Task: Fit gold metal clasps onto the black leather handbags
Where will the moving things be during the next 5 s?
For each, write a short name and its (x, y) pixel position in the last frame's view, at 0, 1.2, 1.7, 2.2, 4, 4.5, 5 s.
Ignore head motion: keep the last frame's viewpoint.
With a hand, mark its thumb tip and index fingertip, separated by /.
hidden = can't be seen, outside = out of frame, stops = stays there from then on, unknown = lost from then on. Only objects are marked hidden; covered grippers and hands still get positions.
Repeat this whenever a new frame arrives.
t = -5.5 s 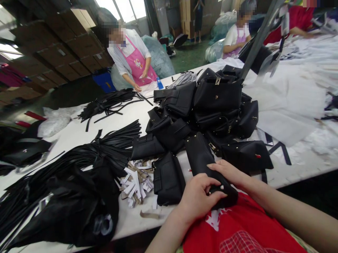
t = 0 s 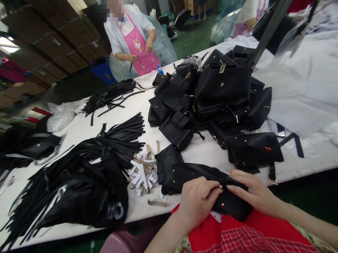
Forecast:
black leather handbag: (212, 188) (170, 90) (171, 106) (171, 106) hidden hidden hidden
black leather handbag: (254, 149) (254, 149) (246, 139) (252, 145) hidden (215, 180) (250, 199)
left hand: (220, 190)/(220, 186) (155, 174)/(157, 179) (180, 160)/(182, 160) (179, 167)/(180, 168) unknown
right hand: (227, 185)/(229, 192) (198, 91)/(199, 94) (261, 139)/(262, 131) (258, 152)/(252, 134) unknown

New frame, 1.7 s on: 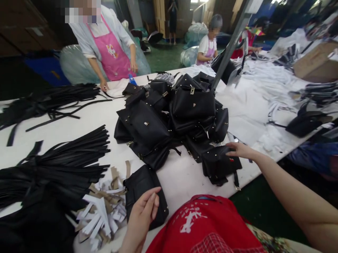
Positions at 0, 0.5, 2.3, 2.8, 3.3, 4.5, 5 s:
black leather handbag: (221, 162) (224, 163) hidden hidden hidden (201, 203) (211, 205)
left hand: (157, 193)/(160, 190) (156, 202)/(157, 201) unknown
right hand: (227, 154)/(227, 146) (225, 165)/(220, 148) unknown

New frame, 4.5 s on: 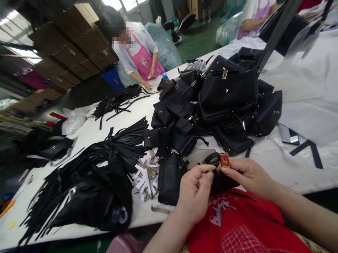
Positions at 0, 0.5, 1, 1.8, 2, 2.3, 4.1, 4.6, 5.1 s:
black leather handbag: (215, 176) (230, 180) (228, 186) (227, 186) (227, 186) (228, 186) (205, 92) (195, 88) (189, 86)
black leather handbag: (170, 179) (170, 179) (170, 179) (170, 179) (170, 179) (170, 179) (170, 179) (174, 180) (185, 182)
left hand: (211, 173)/(214, 169) (220, 197)/(217, 185) (216, 208)/(217, 208) (211, 219)/(210, 222) (212, 222)/(211, 225) (210, 217)/(215, 221) (155, 188)/(163, 186) (162, 200)/(165, 214) unknown
right hand: (221, 172)/(223, 181) (227, 210)/(247, 210) (228, 229)/(246, 225) (228, 233)/(246, 238) (229, 238)/(245, 242) (232, 241)/(242, 244) (218, 24)/(226, 46) unknown

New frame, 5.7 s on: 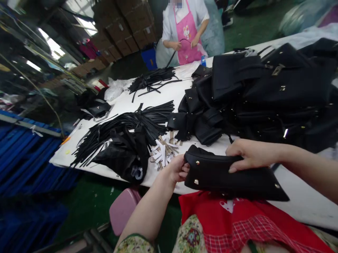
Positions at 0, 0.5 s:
black leather handbag: (232, 176) (262, 199)
left hand: (196, 158)/(188, 163) (210, 178)/(212, 177)
right hand: (231, 172)/(237, 169) (251, 192)/(260, 196)

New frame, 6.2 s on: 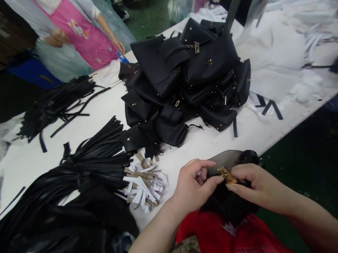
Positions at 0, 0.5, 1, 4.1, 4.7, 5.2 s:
black leather handbag: (231, 186) (238, 234) (246, 245) (210, 108) (210, 90) hidden
black leather handbag: (210, 56) (210, 56) (210, 56) (210, 56) (210, 56) (204, 31)
left hand: (222, 178)/(217, 166) (239, 227)/(226, 223) (245, 243)/(230, 235) unknown
right hand: (226, 183)/(239, 191) (240, 237)/(255, 246) outside (200, 104)/(199, 102) (199, 93)/(198, 98) (193, 36)/(188, 44)

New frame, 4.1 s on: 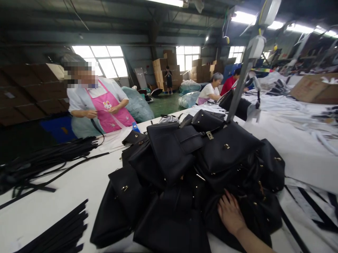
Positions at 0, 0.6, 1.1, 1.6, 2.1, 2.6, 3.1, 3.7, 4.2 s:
black leather handbag: (240, 218) (241, 200) hidden hidden hidden hidden hidden hidden hidden
black leather handbag: (229, 146) (229, 146) (215, 126) (219, 127) stops
black leather handbag: hidden hidden hidden (230, 172) (232, 183) (231, 189) (234, 199) stops
right hand: (221, 205)/(217, 199) (224, 202)/(224, 211) (206, 130)/(201, 136) (217, 153)/(221, 161) (215, 168)/(221, 179) (216, 170)/(217, 181) (214, 181)/(221, 191) stops

